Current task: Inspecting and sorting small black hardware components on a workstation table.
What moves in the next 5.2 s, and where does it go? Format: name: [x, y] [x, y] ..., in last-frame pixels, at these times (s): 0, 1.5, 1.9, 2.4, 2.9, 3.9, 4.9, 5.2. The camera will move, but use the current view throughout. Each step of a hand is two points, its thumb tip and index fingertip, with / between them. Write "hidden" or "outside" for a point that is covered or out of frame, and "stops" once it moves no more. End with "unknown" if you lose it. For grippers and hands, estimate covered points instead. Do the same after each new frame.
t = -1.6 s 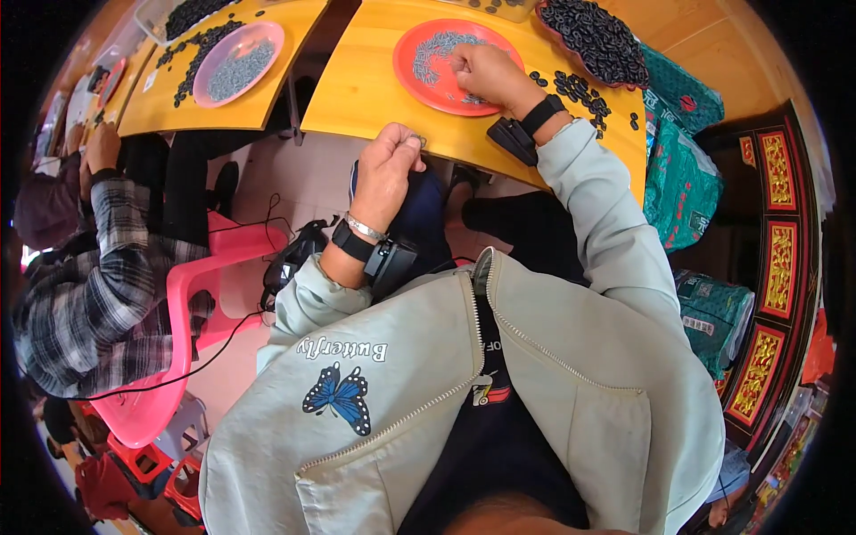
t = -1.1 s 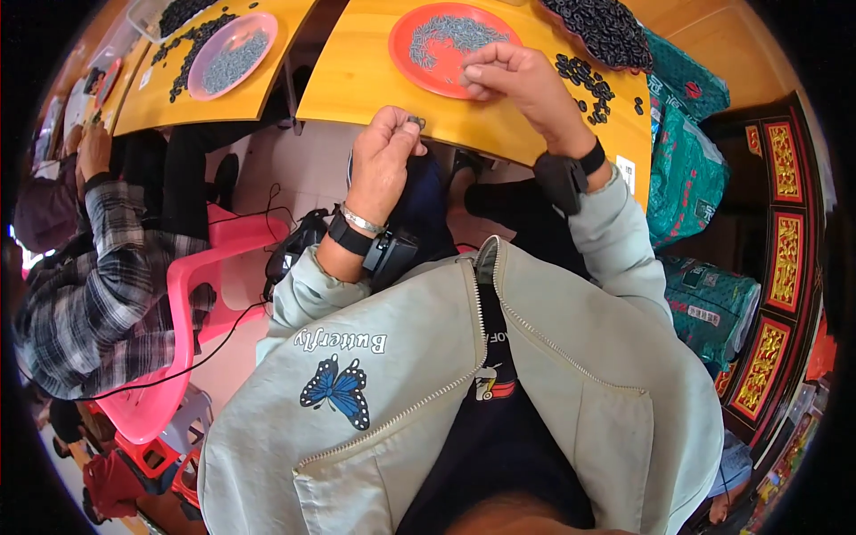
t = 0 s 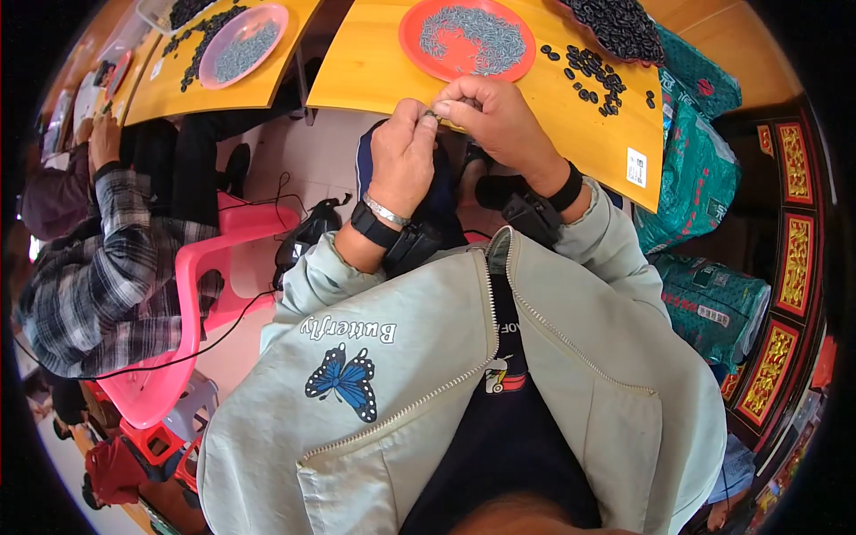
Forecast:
black oval cord-lock shell: hidden hidden [519, 85] [465, 90] [449, 96] [443, 109] [437, 113] [434, 111]
right hand: [441, 110]/[439, 111] [564, 74]/[563, 69] [528, 89]/[517, 75] [474, 92]/[457, 80] [459, 94]/[445, 89] [451, 107]/[441, 101] [445, 117]/[432, 106] [440, 127]/[429, 108]

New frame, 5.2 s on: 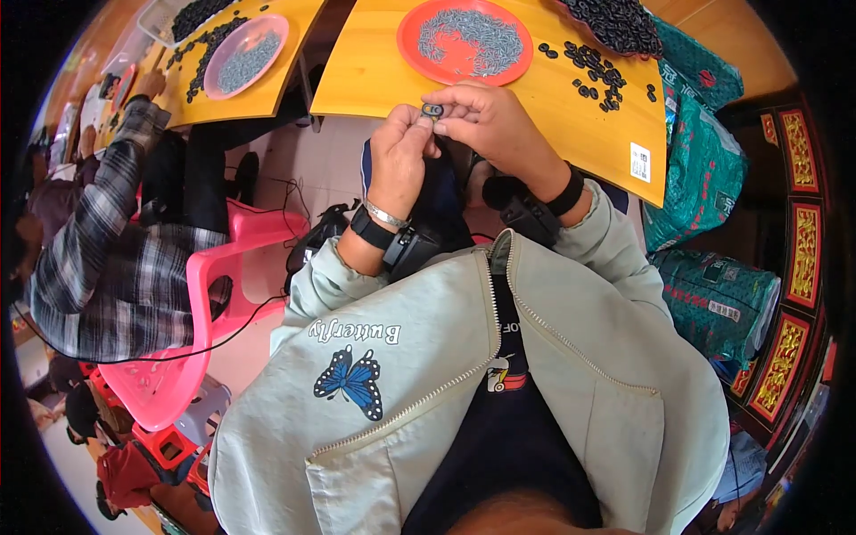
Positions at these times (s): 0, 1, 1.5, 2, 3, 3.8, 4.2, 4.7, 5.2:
black oval cord-lock shell: [432, 110] [449, 113] [454, 114] [452, 118] [453, 117] [455, 125] [448, 129] [443, 120] [447, 128]
left hand: [425, 120]/[430, 130] [442, 127]/[443, 138] [449, 135]/[442, 143] [444, 130]/[441, 142] [445, 125]/[444, 140] [451, 135]/[441, 122] [448, 136]/[436, 129] [435, 127]/[432, 118] [435, 132]/[435, 125]
right hand: [438, 125]/[427, 107] [459, 124]/[440, 105] [467, 123]/[447, 102] [462, 132]/[444, 111] [459, 137]/[444, 112] [466, 143]/[449, 115] [463, 146]/[442, 118] [455, 136]/[438, 108] [460, 133]/[444, 117]

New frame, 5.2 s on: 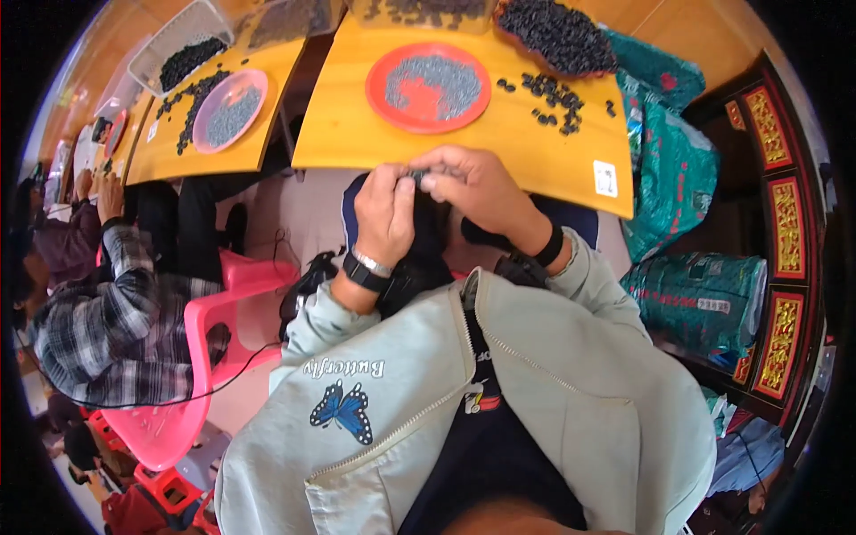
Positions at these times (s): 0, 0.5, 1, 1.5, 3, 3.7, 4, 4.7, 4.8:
small black plastic plunger insert: hidden hidden hidden hidden [415, 172] [435, 136] [450, 99] [447, 111] [448, 109]
right hand: [428, 179]/[413, 165] outside [538, 85]/[538, 80] [540, 108]/[538, 104] [437, 174]/[429, 167] [446, 137]/[444, 137] [505, 91]/[503, 84] [504, 83]/[507, 82] [503, 80]/[505, 81]

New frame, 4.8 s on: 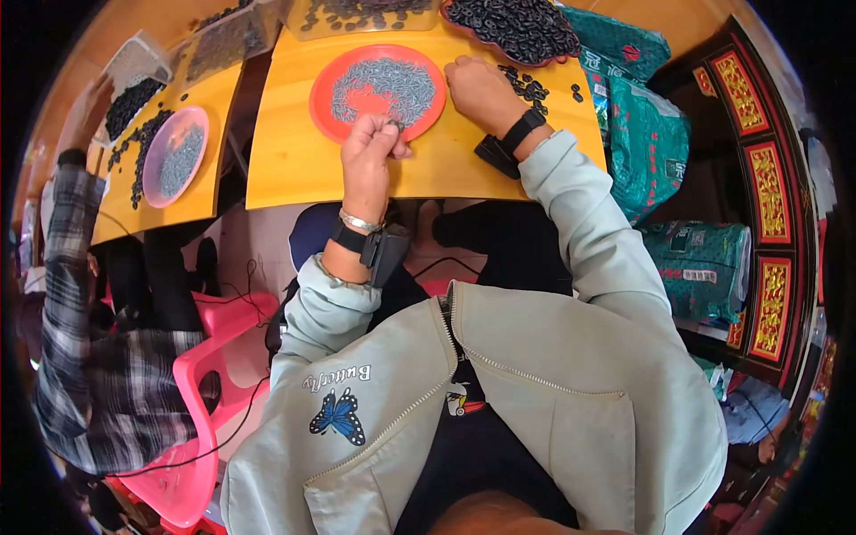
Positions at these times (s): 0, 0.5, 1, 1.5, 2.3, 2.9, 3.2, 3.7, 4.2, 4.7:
small black plastic plunger insert: [396, 123] [400, 120] [421, 67] [421, 83] [420, 87] [425, 92] [424, 94] [423, 89] [431, 97] [428, 98]
black oval cord-lock shell: [451, 81] [448, 71] [447, 63] [444, 68] [431, 81] [432, 84] [431, 93] [444, 78] [436, 88] [430, 90]
left hand: [392, 125]/[396, 130] [396, 120]/[399, 124] [414, 69]/[421, 73] [414, 87]/[418, 88] [415, 89]/[418, 92] [416, 90]/[419, 98] [415, 92]/[424, 98] [418, 90]/[424, 97] [427, 100]/[428, 108] [422, 100]/[422, 109]
right hand: [453, 78]/[456, 78] [450, 78]/[440, 63] [458, 68]/[437, 49] [453, 75]/[437, 56] [446, 85]/[429, 72] [440, 98]/[425, 75] [445, 98]/[435, 80] [454, 85]/[441, 74] [451, 91]/[438, 82] [446, 94]/[433, 85]

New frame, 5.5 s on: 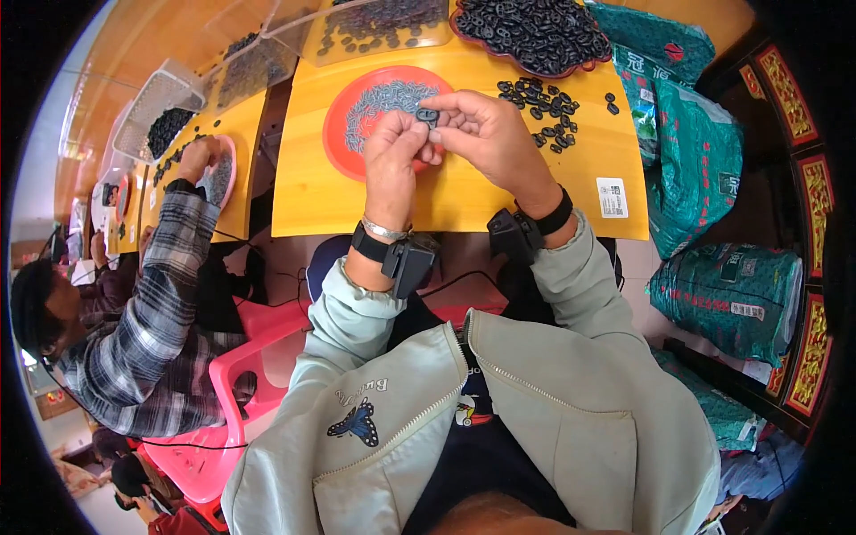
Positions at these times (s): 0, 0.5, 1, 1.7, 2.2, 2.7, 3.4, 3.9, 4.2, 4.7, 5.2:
small black plastic plunger insert: hidden hidden hidden hidden [429, 127] [344, 106] [301, 108] [307, 107] [310, 110] [345, 109] [407, 110]
black oval cord-lock shell: [427, 115] [436, 118] [442, 125] [429, 120] [435, 103] [497, 128] hidden hidden hidden hidden hidden
tiny metal spring: hidden hidden hidden hidden hidden hidden hidden hidden hidden [391, 108] [422, 93]
left hand: [420, 124]/[423, 134] [432, 133]/[422, 122] [443, 139]/[430, 121] [423, 128]/[425, 128] [424, 130]/[424, 135] [336, 108]/[340, 111] [291, 113]/[299, 114] [298, 112]/[304, 115] [301, 114]/[306, 119] [341, 110]/[343, 116] [404, 113]/[406, 120]
right hand: [438, 134]/[424, 110] [448, 135]/[431, 109] [455, 142]/[439, 116] [448, 129]/[431, 114] [449, 108]/[438, 96] [501, 115]/[500, 112] [395, 149]/[394, 143] [398, 139]/[404, 136] [410, 125]/[414, 123] [398, 110]/[392, 105] [433, 90]/[424, 91]

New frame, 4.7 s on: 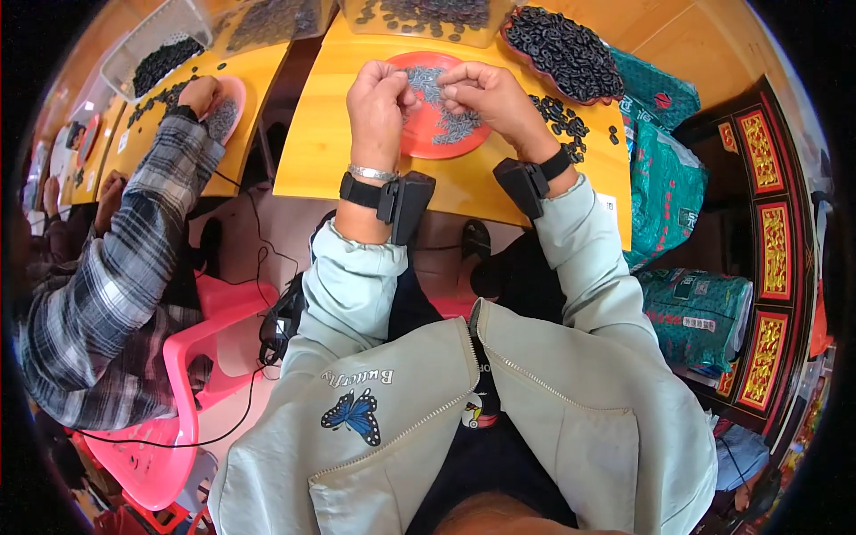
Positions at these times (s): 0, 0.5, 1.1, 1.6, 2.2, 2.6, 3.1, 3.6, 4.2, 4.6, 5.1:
small black plastic plunger insert: [405, 74] [465, 93] [486, 102] [488, 103] [492, 99] [497, 102] [491, 101] [471, 91] [476, 95] [480, 95] [493, 86]
black oval cord-lock shell: [515, 109] [515, 109] [515, 109] [515, 109] [515, 109] [515, 109] [515, 109] [515, 109] [519, 106] [527, 91] [506, 91]
tiny metal spring: [439, 88] [483, 83] [490, 92] [490, 95] [498, 90] [501, 97] [499, 96] hidden hidden hidden hidden
left hand: [401, 73]/[402, 79] [462, 95]/[460, 101] [482, 101]/[473, 101] [482, 100]/[479, 102] [492, 103]/[484, 108] [497, 106]/[488, 106] [490, 106]/[486, 109] [467, 95]/[467, 101] [473, 97]/[473, 103] [479, 97]/[473, 104] [488, 87]/[491, 93]
right hand: [447, 91]/[438, 86] [495, 83]/[484, 81] [499, 92]/[491, 96] [498, 95]/[492, 95] [508, 90]/[500, 90] [510, 97]/[506, 98] [511, 98]/[502, 95] [564, 103]/[561, 97] [527, 111]/[522, 101] [533, 98]/[523, 88] [518, 96]/[502, 81]

